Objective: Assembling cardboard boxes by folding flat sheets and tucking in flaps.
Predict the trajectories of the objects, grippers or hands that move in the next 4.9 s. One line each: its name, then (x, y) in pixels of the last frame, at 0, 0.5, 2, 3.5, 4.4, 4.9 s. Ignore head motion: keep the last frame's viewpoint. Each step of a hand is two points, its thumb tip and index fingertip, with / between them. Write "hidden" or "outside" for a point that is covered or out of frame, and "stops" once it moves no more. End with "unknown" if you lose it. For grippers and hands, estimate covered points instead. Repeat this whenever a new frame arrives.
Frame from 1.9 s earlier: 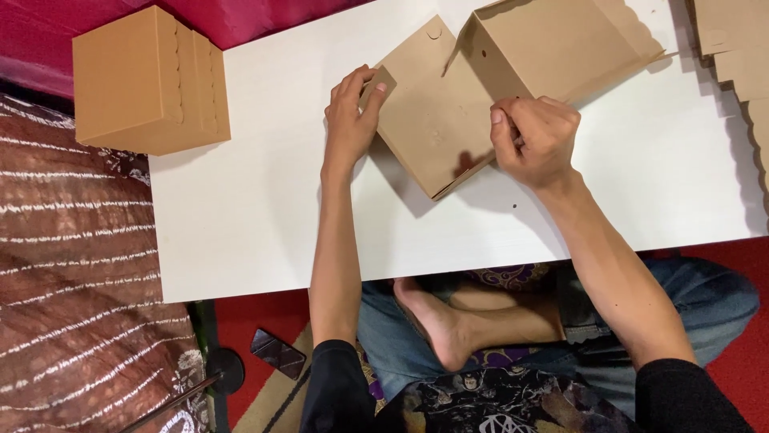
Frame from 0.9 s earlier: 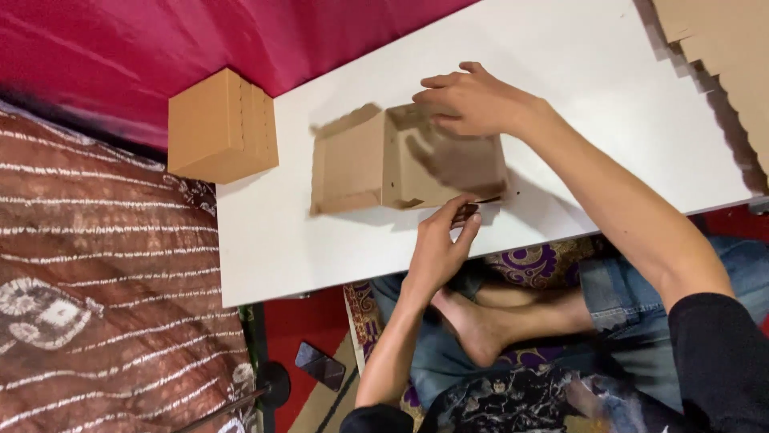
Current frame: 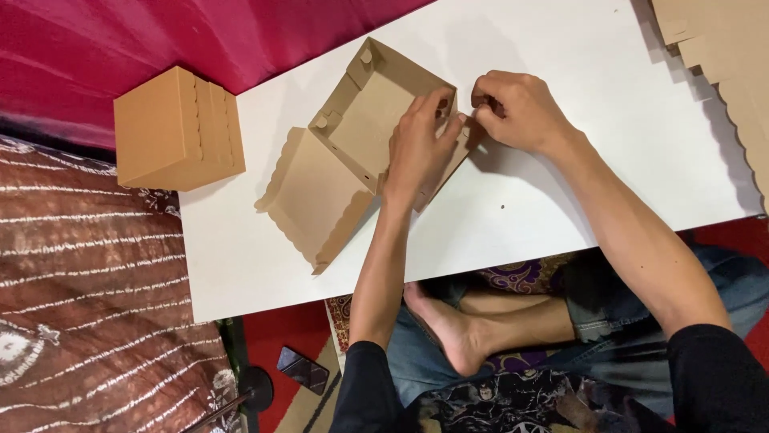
open cardboard box with scalloped lid: (363, 150) (355, 154) (347, 153) (352, 150) stops
left hand: (458, 116)/(458, 103) (427, 118)/(440, 102) (416, 119)/(427, 119) (438, 127)/(444, 106) (441, 137)/(439, 127) (438, 138)/(437, 132)
right hand: (488, 110)/(482, 111) (460, 118)/(460, 110) (462, 115)/(446, 123) (455, 108)/(443, 93) (462, 119)/(464, 119) (456, 118)/(458, 118)

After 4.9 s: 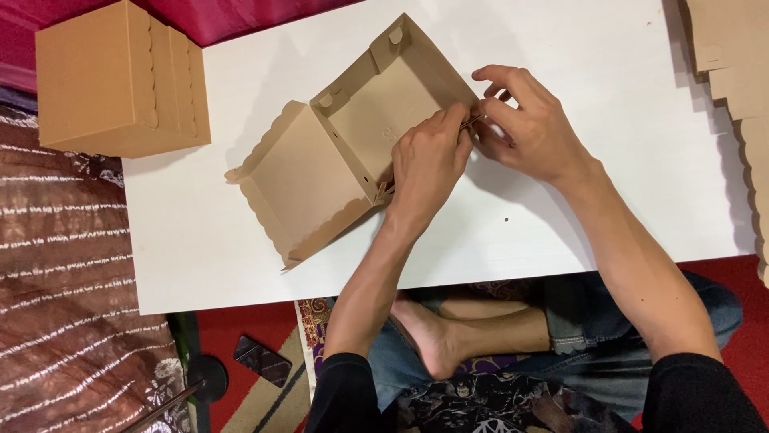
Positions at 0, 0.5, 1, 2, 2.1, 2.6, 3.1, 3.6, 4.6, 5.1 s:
open cardboard box with scalloped lid: (357, 140) (356, 140) (360, 143) (359, 141) (359, 141) (363, 138) (380, 123) (397, 105) (391, 83) (398, 81)
left hand: (454, 136)/(455, 130) (457, 126)/(455, 124) (462, 126)/(466, 119) (464, 128)/(466, 127) (467, 128)/(470, 127) (465, 135)/(467, 138) (454, 126)/(441, 78) (413, 154)/(411, 155) (424, 118)/(430, 110) (432, 115)/(438, 102)
right hand: (478, 117)/(483, 118) (486, 111)/(483, 114) (490, 112)/(492, 121) (502, 119)/(492, 123) (508, 114)/(491, 117) (484, 129)/(498, 136) (519, 103)/(517, 103) (525, 96)/(515, 96) (443, 129)/(450, 130) (454, 122)/(457, 126)

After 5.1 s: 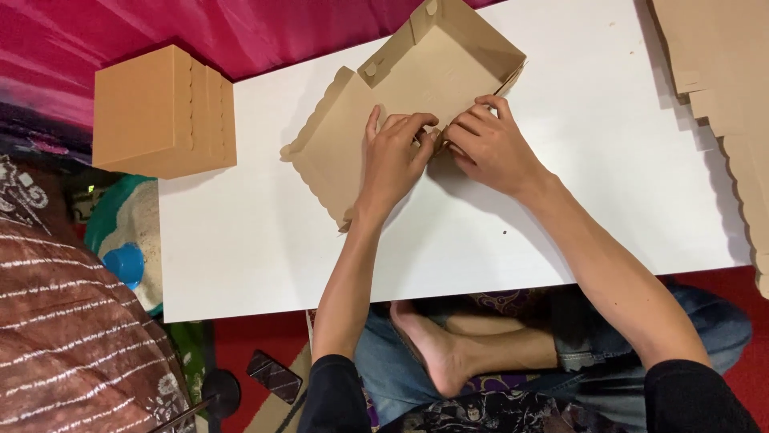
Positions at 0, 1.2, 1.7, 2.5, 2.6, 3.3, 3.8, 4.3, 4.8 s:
left hand: (433, 137)/(438, 126) (425, 140)/(431, 124) (429, 139)/(434, 129) (428, 136)/(431, 130) (427, 136)/(431, 132) (431, 140)/(435, 135) (440, 157)/(437, 137) (433, 156)/(430, 148) (436, 156)/(434, 148)
right hand: (454, 144)/(456, 147) (452, 134)/(449, 139) (452, 134)/(449, 136) (448, 136)/(447, 143) (446, 135)/(445, 143) (448, 135)/(447, 142) (448, 137)/(442, 123) (450, 142)/(452, 143) (455, 143)/(461, 146)

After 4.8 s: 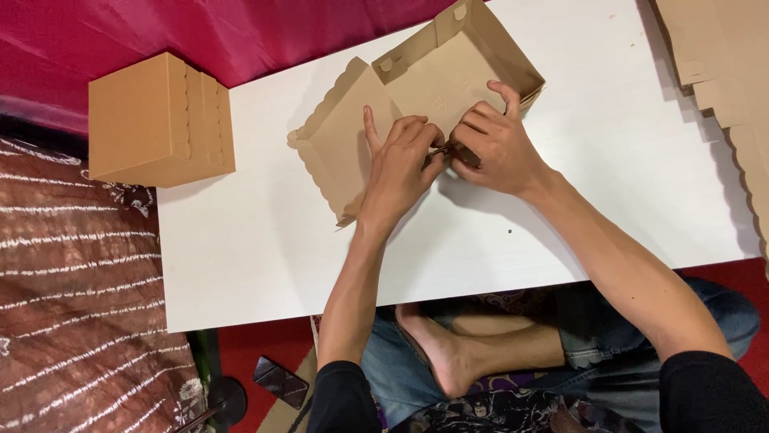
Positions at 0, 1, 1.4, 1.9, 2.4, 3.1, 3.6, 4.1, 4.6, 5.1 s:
left hand: (438, 157)/(436, 149) (437, 155)/(433, 154) (438, 158)/(436, 157) (438, 160)/(437, 158) (442, 145)/(432, 161) (448, 147)/(443, 152) (446, 148)/(436, 160) (438, 142)/(431, 155) (446, 142)/(428, 160) (454, 148)/(445, 162)
right hand: (458, 143)/(464, 146) (457, 147)/(455, 144) (453, 147)/(454, 151) (454, 150)/(455, 153) (458, 145)/(456, 146) (467, 136)/(460, 135) (457, 141)/(458, 147) (510, 118)/(507, 114) (478, 130)/(481, 128) (466, 142)/(466, 153)

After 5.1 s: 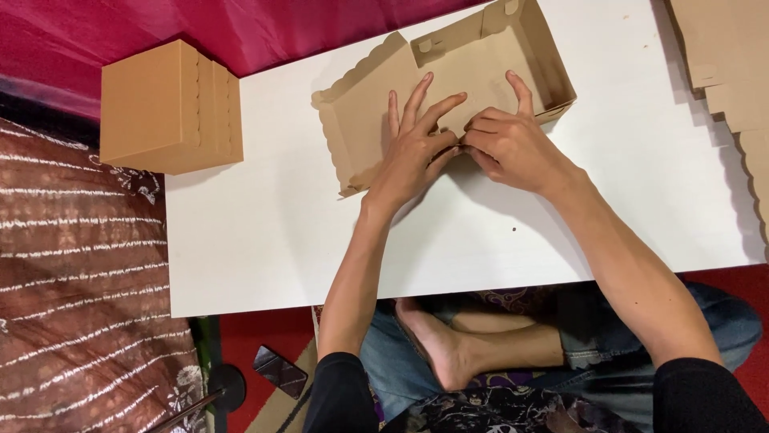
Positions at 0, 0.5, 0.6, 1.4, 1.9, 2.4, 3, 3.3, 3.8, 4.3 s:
open cardboard box with scalloped lid: (437, 96) (440, 97) (444, 100) (436, 103) (431, 102) (406, 99) (381, 107) (382, 108) (380, 109) (397, 112)
left hand: (462, 144)/(452, 158) (461, 158)/(457, 155) (462, 160)/(462, 153) (465, 158)/(460, 159) (460, 156)/(458, 155) (442, 146)/(438, 146) (464, 145)/(455, 153) (466, 146)/(460, 156) (462, 148)/(461, 143) (451, 140)/(442, 149)
right hand: (474, 138)/(474, 150) (467, 155)/(472, 152) (467, 151)/(477, 154) (471, 155)/(478, 158) (471, 151)/(478, 151) (511, 119)/(512, 123) (488, 147)/(487, 147) (479, 151)/(480, 148) (489, 139)/(483, 136) (480, 141)/(486, 135)

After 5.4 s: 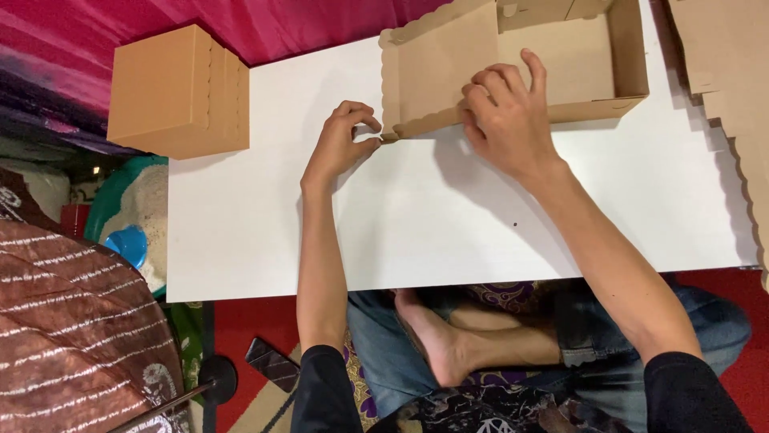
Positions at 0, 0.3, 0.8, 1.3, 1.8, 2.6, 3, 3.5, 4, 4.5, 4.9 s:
left hand: (375, 143)/(381, 132) (386, 142)/(385, 134) (394, 137)/(392, 130) (399, 141)/(396, 126) (394, 132)/(390, 128) (396, 130)/(405, 129) (397, 128)/(401, 132) (395, 129)/(401, 132) (397, 130)/(404, 134) stops
right hand: (474, 100)/(471, 99) (408, 131)/(401, 121) (414, 129)/(411, 134) (421, 130)/(421, 133) (426, 121)/(425, 131) (422, 125)/(417, 133) (423, 126)/(421, 135) (422, 127)/(421, 137) (423, 127)/(427, 134) (426, 127)/(425, 139) (425, 120)/(428, 132)

